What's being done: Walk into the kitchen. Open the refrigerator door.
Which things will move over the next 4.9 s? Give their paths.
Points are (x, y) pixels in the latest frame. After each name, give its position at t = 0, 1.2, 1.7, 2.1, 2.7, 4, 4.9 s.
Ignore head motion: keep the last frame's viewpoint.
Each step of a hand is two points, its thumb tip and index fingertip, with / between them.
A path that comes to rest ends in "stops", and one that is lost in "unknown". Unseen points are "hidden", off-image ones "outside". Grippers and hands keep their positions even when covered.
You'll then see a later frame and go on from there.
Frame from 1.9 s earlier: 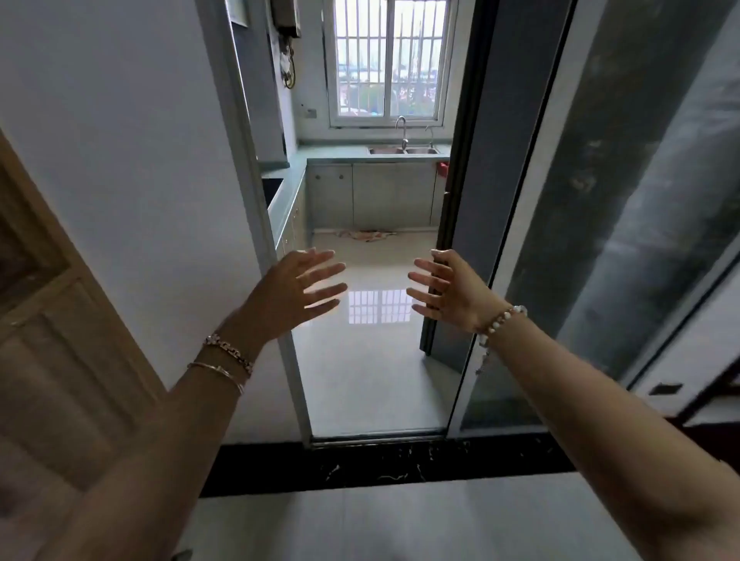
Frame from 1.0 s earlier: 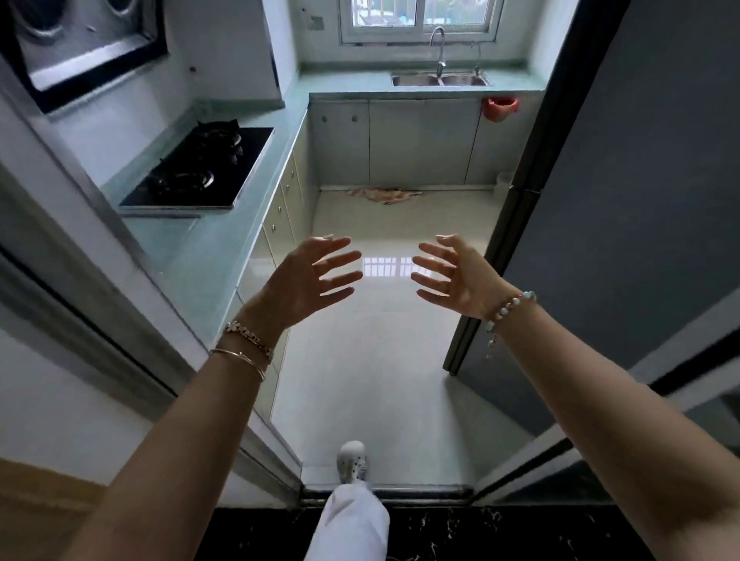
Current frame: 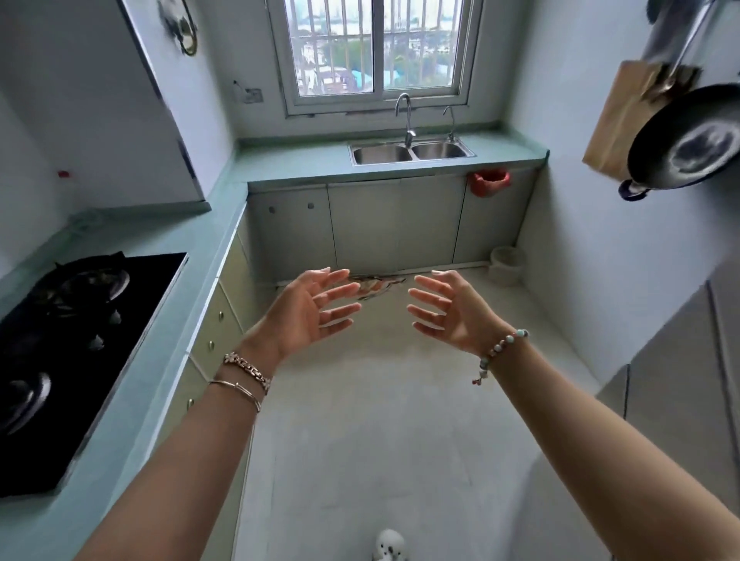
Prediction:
grey upper refrigerator door: (730, 318) (730, 318) (730, 318) (730, 318) (730, 318) outside (700, 67)
left hand: (334, 267)/(353, 269) (455, 129)/(464, 137) (574, 117)/(584, 126) (693, 135)/(704, 146) outside outside (343, 66)/(329, 53)
right hand: (430, 270)/(413, 275) (493, 140)/(485, 142) (602, 134)/(593, 138) (709, 161)/(702, 164) outside outside outside

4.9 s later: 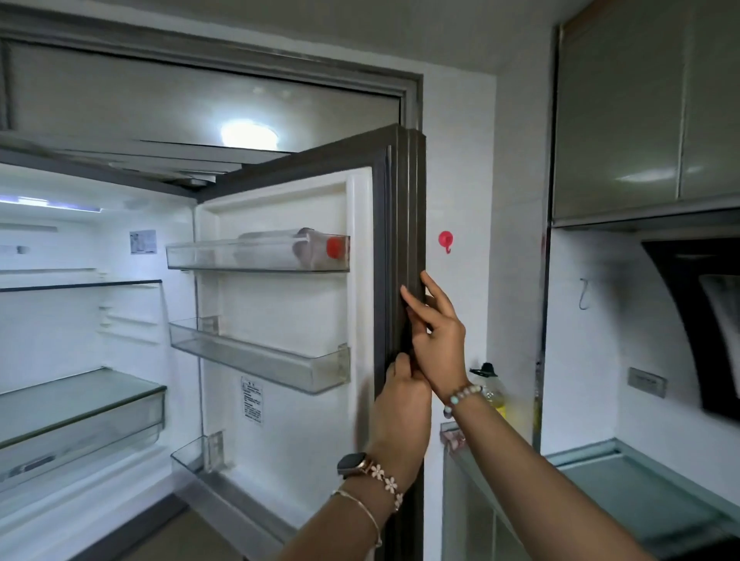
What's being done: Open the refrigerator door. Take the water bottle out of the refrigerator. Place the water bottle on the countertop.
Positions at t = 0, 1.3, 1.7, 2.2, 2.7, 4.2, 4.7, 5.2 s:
grey upper refrigerator door: (295, 341) (322, 336) stops
clear water bottle with red cap: (289, 249) (308, 250) (312, 247) (287, 186) (226, 232) hidden hidden hidden
left hand: (414, 382)/(416, 367) (278, 235)/(270, 247) (279, 226)/(263, 236) (242, 204)/(239, 212) (189, 284)/(205, 293) unknown
right hand: (419, 320)/(404, 287) (346, 246)/(366, 241) (359, 237)/(377, 244) (335, 131)/(346, 137) (216, 167)/(224, 165) unknown

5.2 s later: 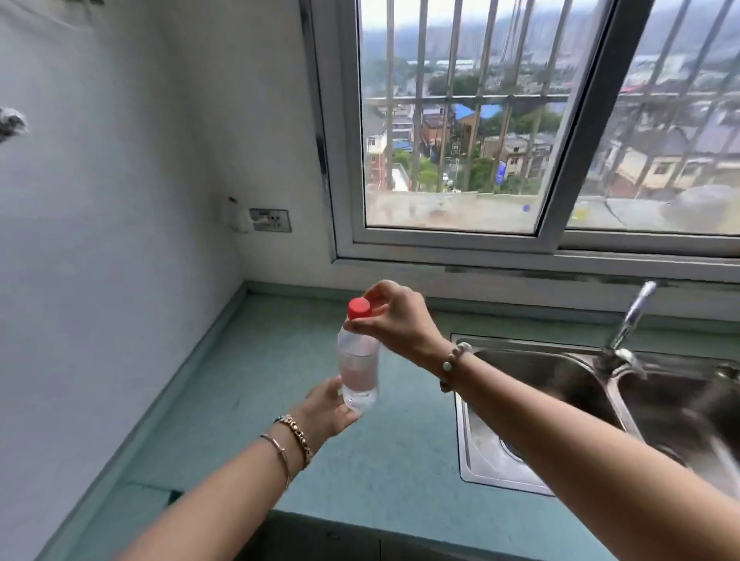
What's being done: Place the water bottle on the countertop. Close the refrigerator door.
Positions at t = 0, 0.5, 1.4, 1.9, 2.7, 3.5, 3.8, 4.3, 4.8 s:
clear water bottle with red cap: (358, 359) (364, 401) (343, 422) (343, 422) hidden hidden hidden hidden hidden
left hand: (346, 384)/(355, 385) (358, 414)/(360, 410) (314, 154)/(368, 147) unknown
right hand: (346, 326)/(360, 306) (355, 386)/(367, 370) (552, 159)/(506, 162) unknown

